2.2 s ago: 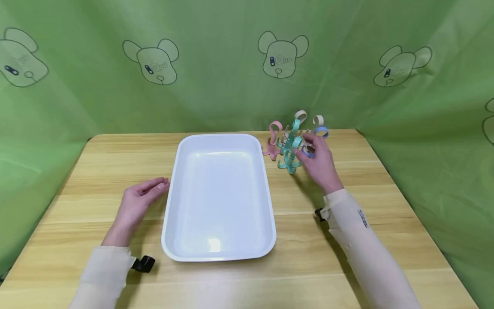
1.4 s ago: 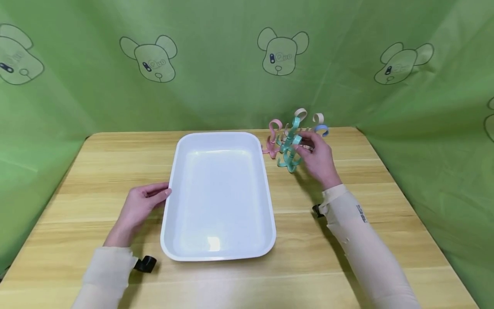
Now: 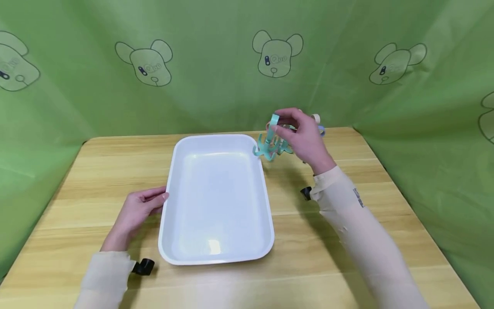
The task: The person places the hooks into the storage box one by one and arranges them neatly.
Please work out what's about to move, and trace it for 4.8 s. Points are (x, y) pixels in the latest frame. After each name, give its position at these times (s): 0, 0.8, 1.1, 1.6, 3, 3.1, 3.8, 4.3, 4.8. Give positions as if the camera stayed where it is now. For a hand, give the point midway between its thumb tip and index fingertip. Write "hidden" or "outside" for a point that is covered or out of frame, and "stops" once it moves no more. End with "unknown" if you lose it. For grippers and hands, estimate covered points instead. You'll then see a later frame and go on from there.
mint green plastic hook: (269, 140) (250, 139) (239, 139) (230, 140) (204, 161) stops
right hand: (286, 121) (261, 120) (251, 120) (240, 123) (212, 144) (212, 145) (213, 146) (216, 143) (226, 137)

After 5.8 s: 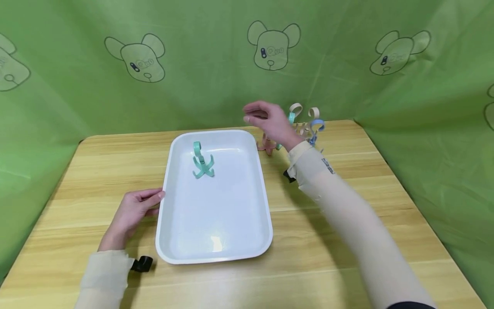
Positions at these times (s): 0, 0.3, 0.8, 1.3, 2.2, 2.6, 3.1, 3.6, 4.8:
pink plastic hook: (267, 144) (267, 144) (267, 144) (266, 138) (266, 138) (267, 132) (268, 129) (268, 127) (244, 138)
right hand: (258, 114) (271, 107) (276, 112) (278, 118) (279, 117) (281, 111) (284, 107) (283, 102) (252, 117)

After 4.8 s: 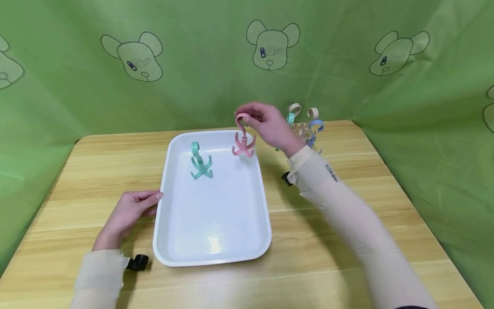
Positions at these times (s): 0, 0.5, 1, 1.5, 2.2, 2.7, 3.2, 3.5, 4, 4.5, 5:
pink plastic hook: (243, 138) (239, 147) (235, 151) stops
mint green plastic hook: (290, 121) (290, 121) (290, 121) (290, 121) (290, 121) (290, 121) (290, 121) (290, 121) (280, 133) stops
right hand: (251, 117) (245, 127) (242, 133) (243, 134) (250, 132) (269, 123) (294, 111) (300, 111) (301, 115) (301, 117) (300, 119)

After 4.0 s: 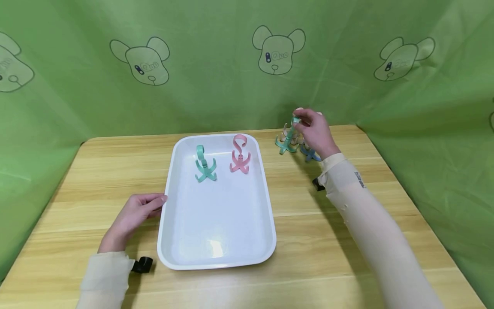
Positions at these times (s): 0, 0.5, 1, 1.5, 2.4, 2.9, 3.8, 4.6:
mint green plastic hook: (289, 137) (288, 137) (290, 138) (288, 139) (284, 137) (284, 135) (279, 139) (252, 157)
right hand: (306, 118) (305, 121) (305, 123) (302, 123) (300, 118) (301, 116) (295, 117) (263, 134)

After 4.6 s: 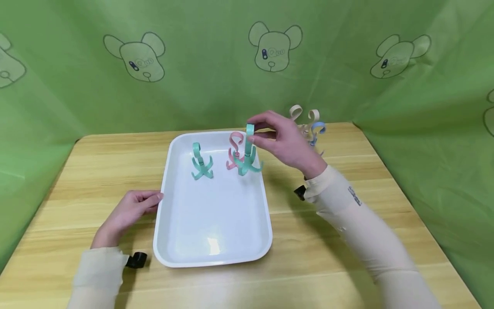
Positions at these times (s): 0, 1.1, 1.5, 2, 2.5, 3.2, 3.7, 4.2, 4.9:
mint green plastic hook: (248, 154) (212, 178) (208, 185) (207, 188) stops
right hand: (260, 132) (222, 162) (216, 170) (215, 174) (215, 177) (230, 163) (246, 153) (266, 143) (294, 126)

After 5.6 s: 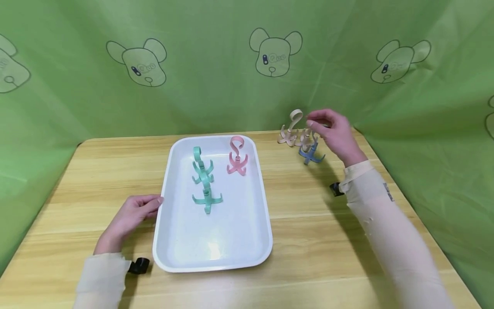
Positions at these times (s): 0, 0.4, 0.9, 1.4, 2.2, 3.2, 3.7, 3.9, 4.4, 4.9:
blue plastic hook: (312, 150) (312, 150) (312, 147) (312, 148) (312, 149) (303, 148) (294, 147) (291, 147) (284, 150) (270, 155)
right hand: (319, 119) (326, 119) (328, 126) (329, 130) (331, 131) (323, 128) (315, 126) (313, 125) (303, 129) (285, 134)

